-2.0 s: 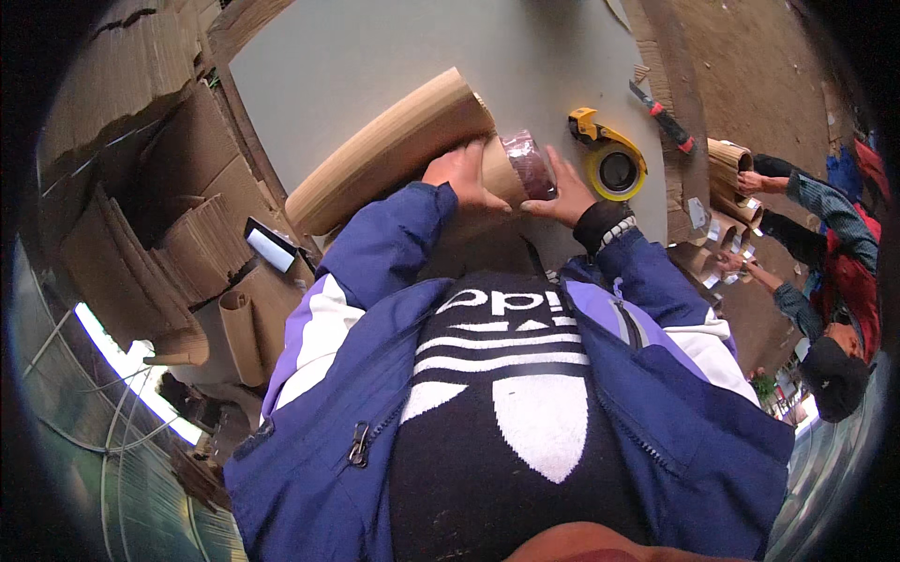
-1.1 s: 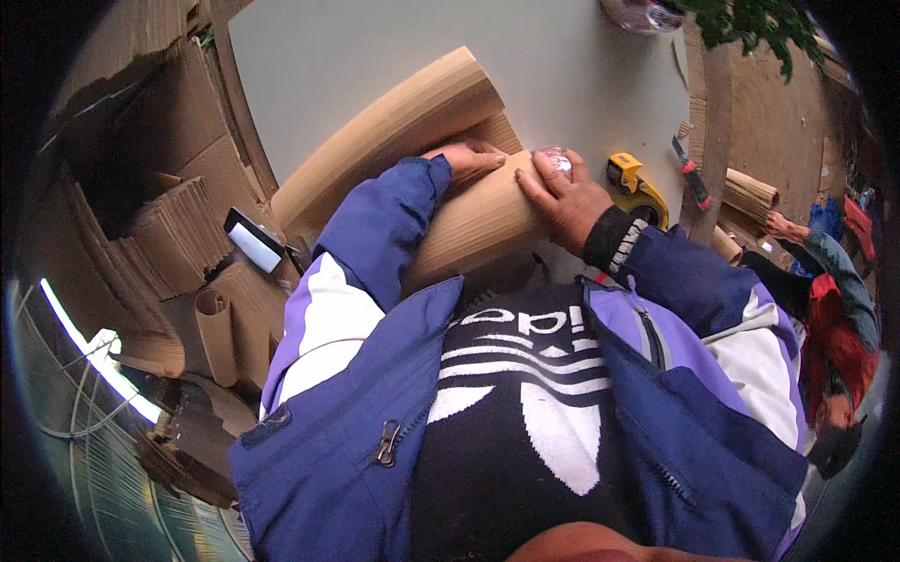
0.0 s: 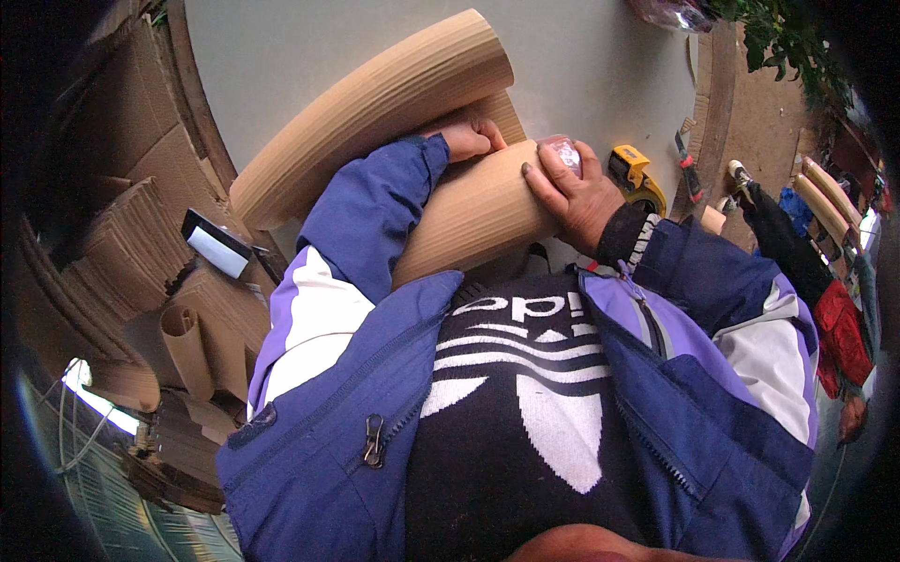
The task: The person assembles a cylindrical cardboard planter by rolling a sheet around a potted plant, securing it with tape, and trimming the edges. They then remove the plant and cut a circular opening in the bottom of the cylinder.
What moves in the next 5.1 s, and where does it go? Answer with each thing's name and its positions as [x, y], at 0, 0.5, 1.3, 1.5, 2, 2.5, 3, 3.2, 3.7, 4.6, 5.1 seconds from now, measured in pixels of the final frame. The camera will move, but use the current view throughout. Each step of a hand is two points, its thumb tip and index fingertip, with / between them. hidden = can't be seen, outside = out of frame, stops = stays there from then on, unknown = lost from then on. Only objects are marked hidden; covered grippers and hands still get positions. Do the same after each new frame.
cardboard tube wrapped around a potted plant: [478, 211] [490, 196] [489, 183] [489, 189] [464, 191] [448, 162] [422, 222] [405, 214] [459, 167] [483, 149] [455, 171]
curled roll of corrugated cardboard: [373, 110] [369, 100] [358, 127] [381, 147] [363, 147] [346, 131] [419, 167] [417, 161] [429, 118] [406, 51] [424, 107]
left hand: [486, 152]/[505, 155] [506, 137]/[498, 120] [504, 214]/[475, 142] [501, 214]/[475, 144] [490, 195]/[461, 125] [473, 187]/[434, 105] [524, 251]/[525, 188] [529, 244]/[531, 183] [592, 195]/[584, 170] [600, 191]/[593, 167] [580, 181]/[577, 164]
right hand: [556, 203]/[524, 168] [565, 207]/[520, 134] [531, 204]/[543, 134] [537, 225]/[556, 145] [534, 204]/[486, 136] [507, 145]/[510, 86] [566, 249]/[574, 190] [563, 235]/[549, 162] [599, 224]/[595, 149] [631, 206]/[594, 132] [595, 240]/[575, 160]

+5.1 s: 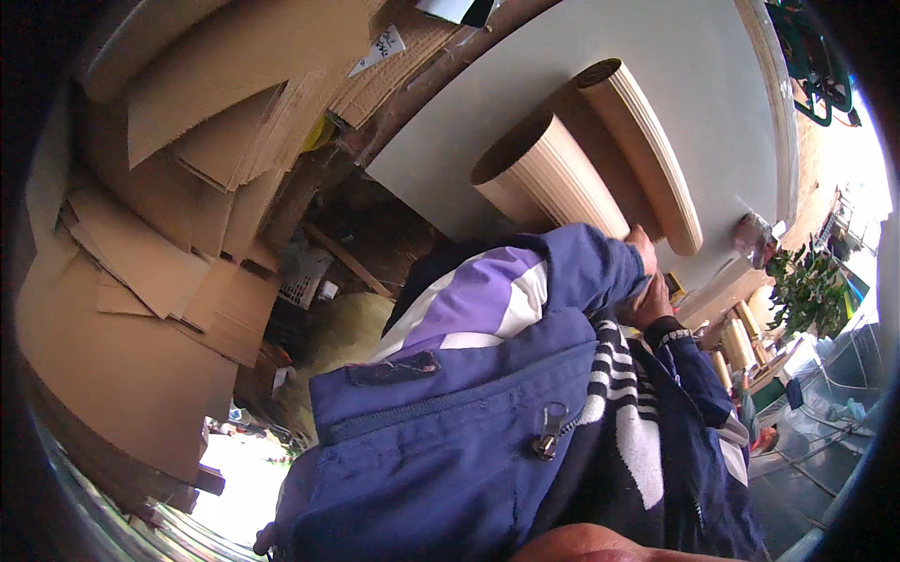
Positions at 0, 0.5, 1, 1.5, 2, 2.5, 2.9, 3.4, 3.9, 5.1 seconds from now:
cardboard tube wrapped around a potted plant: [555, 185] [537, 187] [562, 203] [583, 244] [581, 248] [568, 245] [537, 212] [505, 205] [524, 212] [556, 244]
yellow tape dispenser: [674, 287] [674, 287] [674, 287] [669, 313] [678, 328] stops
red and black utility knife: [669, 313] [669, 313] [669, 313] [669, 313] [669, 313] [685, 302] [619, 212] [539, 160] [573, 200] [689, 299]
left hand: [640, 275]/[639, 263] [648, 262]/[623, 245] [601, 277]/[612, 235] [564, 288]/[622, 257] [556, 282]/[613, 249] [560, 283]/[614, 256] [573, 276]/[602, 250] [580, 289]/[601, 259] [584, 287]/[602, 259] [558, 274]/[605, 264]
right hand: [616, 316]/[648, 262] [607, 313]/[642, 262] [597, 303]/[633, 263] [639, 312]/[656, 304] [634, 311]/[638, 313] [673, 298]/[681, 294] [610, 225]/[612, 193] [552, 163]/[529, 132] [579, 204]/[564, 175] [681, 302]/[692, 286]

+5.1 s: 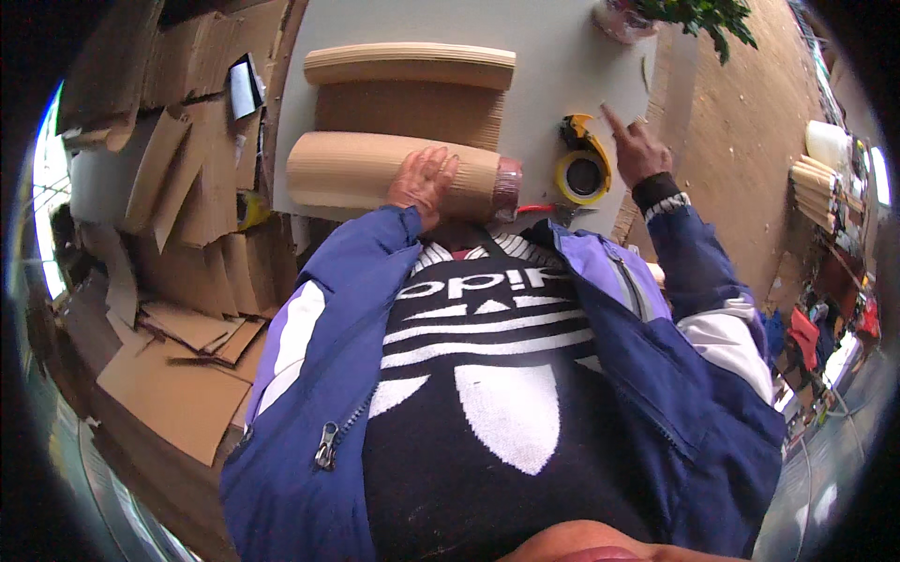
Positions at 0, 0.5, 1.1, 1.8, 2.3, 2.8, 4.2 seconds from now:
cardboard tube wrapped around a potted plant: [394, 173] [394, 173] [391, 175] [384, 176] [430, 206] [402, 172] [409, 166]
curled roll of corrugated cardboard: [411, 66] [410, 69] [396, 56] [410, 32] [421, 14] stops
left hand: [441, 200]/[456, 157] [435, 208]/[454, 161] [446, 197]/[457, 162] [448, 213]/[457, 167] [484, 165]/[484, 159] [445, 135]/[447, 133] [427, 175]/[427, 127]
right hand: [619, 140]/[603, 112] [500, 118]/[514, 110] [483, 38]/[485, 32] [474, 218]/[475, 151] [481, 229]/[474, 170] [451, 183]/[436, 161] [515, 162]/[529, 132]

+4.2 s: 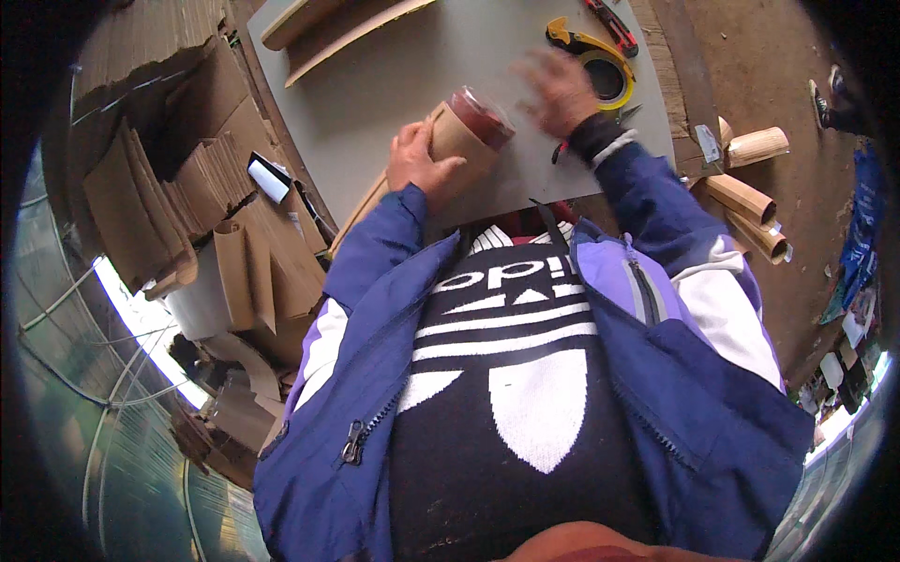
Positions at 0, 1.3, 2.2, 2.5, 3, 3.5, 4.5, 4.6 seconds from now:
cardboard tube wrapped around a potted plant: [436, 162] [417, 187] [420, 192] [421, 198] [429, 194] [420, 194] [467, 171] [467, 170]
yellow tape dispenser: [596, 67] [596, 67] [524, 108] [494, 120] [498, 117] [499, 125] [577, 239] [574, 234]
left hand: [457, 160]/[430, 119] [483, 171]/[455, 131] [491, 170]/[466, 132] [498, 158]/[475, 125] [499, 156]/[483, 122] [497, 164]/[477, 119] [497, 166]/[454, 107] [494, 165]/[455, 107]
right hand: [527, 103]/[515, 68] [468, 102]/[465, 92] [536, 114]/[514, 70] [490, 122]/[481, 84] [481, 119]/[478, 85] [493, 136]/[485, 92] [581, 274]/[579, 233] [578, 265]/[576, 225]

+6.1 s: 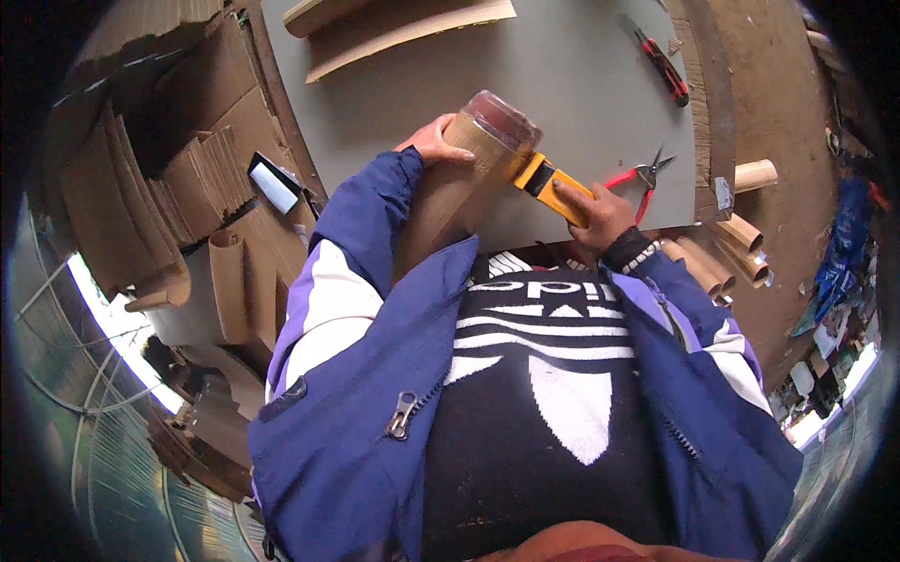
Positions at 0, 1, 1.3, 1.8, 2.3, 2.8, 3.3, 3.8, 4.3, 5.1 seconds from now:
cardboard tube wrapped around a potted plant: [453, 190] [420, 158] [431, 184] [417, 173] [412, 170] [450, 203] [430, 197] [397, 184] [436, 213] [389, 190]
yellow tape dispenser: [555, 191] [506, 136] [528, 165] [442, 142] [499, 144] [543, 197] [485, 183] [475, 152] [532, 194] [490, 158]
left hand: [471, 156]/[459, 114] [431, 125]/[402, 76] [446, 139]/[445, 108] [429, 136]/[380, 89] [422, 136]/[377, 85] [461, 168]/[461, 129] [444, 163]/[394, 106] [406, 149]/[385, 95] [453, 175]/[443, 118] [402, 158]/[369, 102]
right hand: [572, 216]/[554, 181] [530, 157]/[510, 134] [550, 187]/[528, 158] [477, 172]/[453, 142] [525, 165]/[504, 145] [565, 225]/[543, 191] [521, 215]/[495, 186] [502, 170]/[482, 152] [557, 224]/[536, 190] [518, 179]/[495, 156]

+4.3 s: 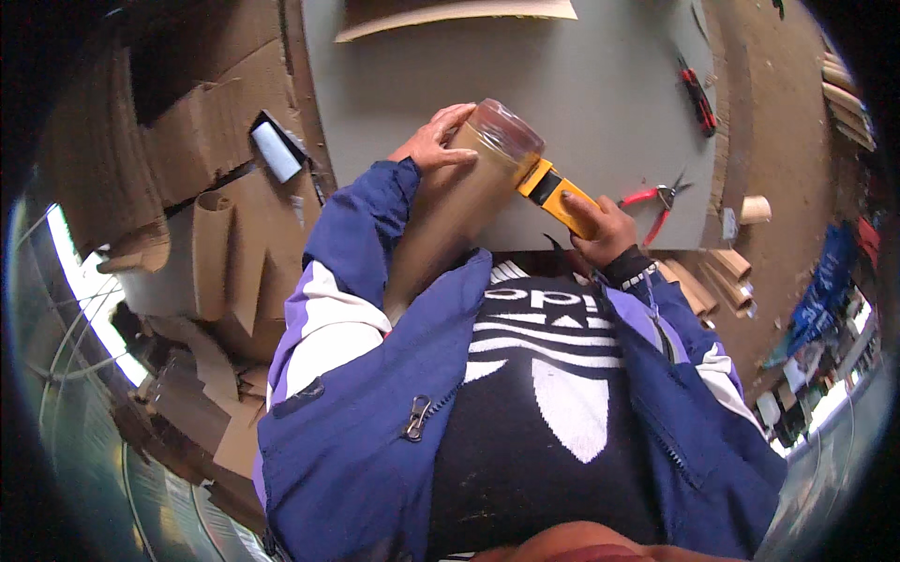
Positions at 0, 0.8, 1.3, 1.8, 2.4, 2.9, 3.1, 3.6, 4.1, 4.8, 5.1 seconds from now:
cardboard tube wrapped around a potted plant: [453, 204] [402, 173] [457, 204] [421, 181] [412, 185] [443, 193] [430, 182] [400, 180] [449, 192] [450, 193] [446, 170]
yellow tape dispenser: [558, 198] [519, 155] [555, 194] [506, 172] [501, 148] [512, 166] [492, 157] [480, 138] [623, 184] [625, 187] [621, 157]
left hand: [479, 166]/[474, 106] [422, 140]/[395, 76] [470, 161]/[460, 107] [439, 144]/[386, 91] [428, 139]/[413, 95] [457, 161]/[419, 101] [450, 149]/[394, 96] [414, 140]/[388, 87] [510, 200]/[511, 127] [501, 206]/[489, 140] [529, 187]/[526, 116]
right hand: [577, 232]/[565, 195] [544, 180]/[526, 154] [576, 226]/[562, 189] [541, 203]/[519, 170] [527, 174]/[509, 148] [535, 202]/[522, 168] [528, 190]/[509, 157] [503, 156]/[488, 139] [641, 208]/[640, 165] [645, 201]/[630, 183] [625, 160]/[618, 132]

